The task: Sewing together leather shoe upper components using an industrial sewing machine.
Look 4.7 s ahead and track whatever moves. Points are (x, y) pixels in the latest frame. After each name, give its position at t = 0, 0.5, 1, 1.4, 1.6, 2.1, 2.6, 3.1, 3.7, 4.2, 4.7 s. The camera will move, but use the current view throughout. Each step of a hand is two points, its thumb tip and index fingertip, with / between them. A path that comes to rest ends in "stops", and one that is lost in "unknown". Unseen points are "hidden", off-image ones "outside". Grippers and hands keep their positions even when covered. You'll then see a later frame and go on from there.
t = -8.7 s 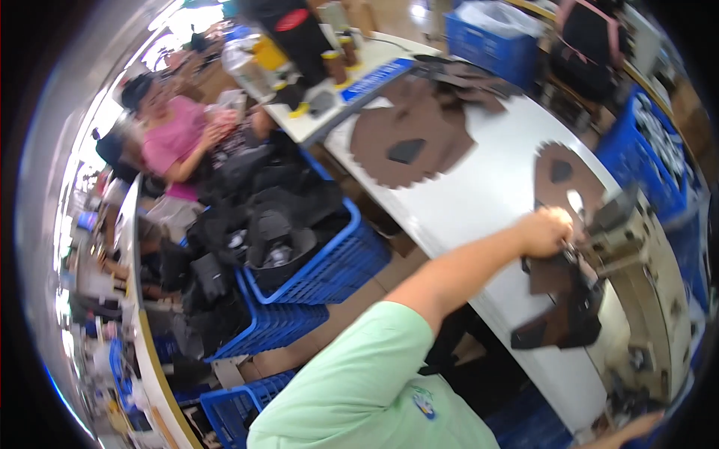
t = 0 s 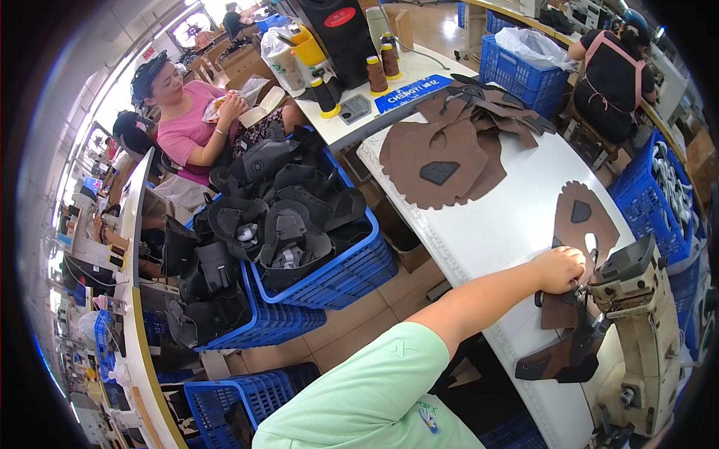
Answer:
left hand: (572, 285)/(574, 278) (572, 284)/(574, 278) (571, 285)/(573, 281) (572, 283)/(572, 272) (569, 280)/(571, 273) (570, 280)/(572, 274) (572, 281)/(573, 275) (572, 281)/(574, 274) (573, 281)/(574, 272) (567, 277)/(569, 267) (554, 294)/(566, 285)

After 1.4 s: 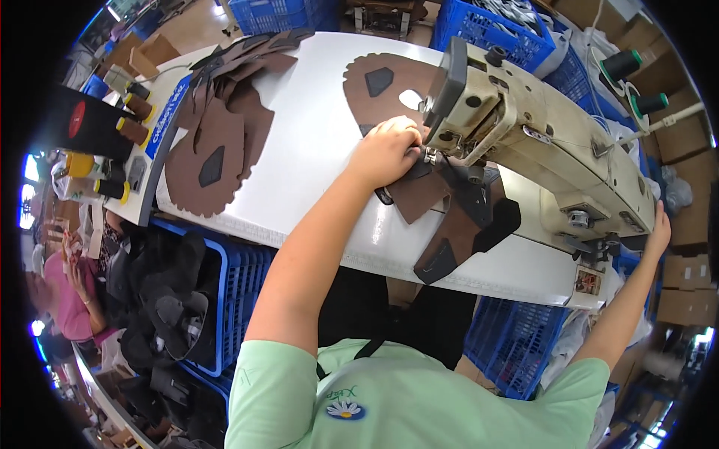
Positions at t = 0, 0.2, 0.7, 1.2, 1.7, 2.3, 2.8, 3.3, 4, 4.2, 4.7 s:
left hand: (420, 152)/(412, 141) (414, 152)/(412, 144) (416, 151)/(413, 144) (419, 150)/(416, 143) (420, 149)/(417, 141) (420, 148)/(414, 140) (412, 149)/(407, 138) (408, 177)/(413, 159) (401, 182)/(416, 166) (391, 180)/(414, 167) (389, 178)/(413, 169)
right hand: (659, 202)/(653, 211) (659, 201)/(653, 209) (659, 203)/(657, 207) (660, 203)/(658, 206) (660, 202)/(659, 206) (674, 208)/(675, 204) (445, 239)/(443, 220) (416, 204)/(417, 191) (411, 201)/(414, 184) (408, 203)/(413, 186) (416, 212)/(416, 193)

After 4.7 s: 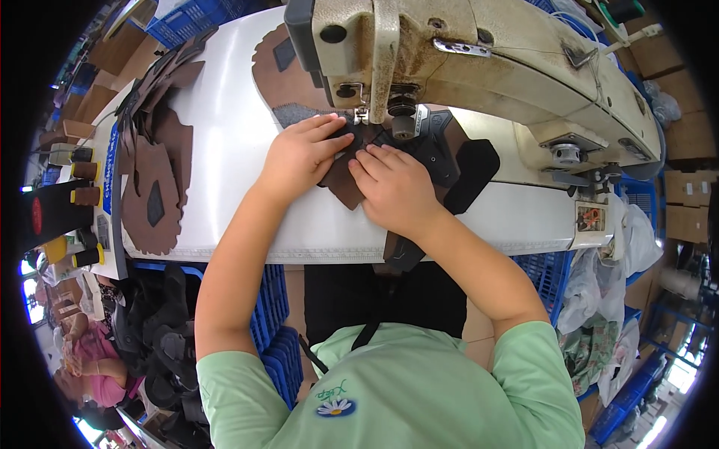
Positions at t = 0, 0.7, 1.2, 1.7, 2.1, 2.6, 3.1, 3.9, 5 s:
brown and black leather shoe upper: (366, 135) (365, 134) (362, 134) (368, 134) (370, 129) (377, 123) stops
left hand: (327, 153)/(349, 135) (325, 148)/(346, 131) (323, 146)/(343, 131) (340, 145)/(349, 131) (345, 140)/(354, 127) (357, 133)/(362, 120) stops
right hand: (363, 183)/(358, 163) (365, 183)/(352, 159) (359, 178)/(352, 158) (377, 179)/(360, 154) (377, 172)/(363, 152) (389, 164)/(373, 143) stops

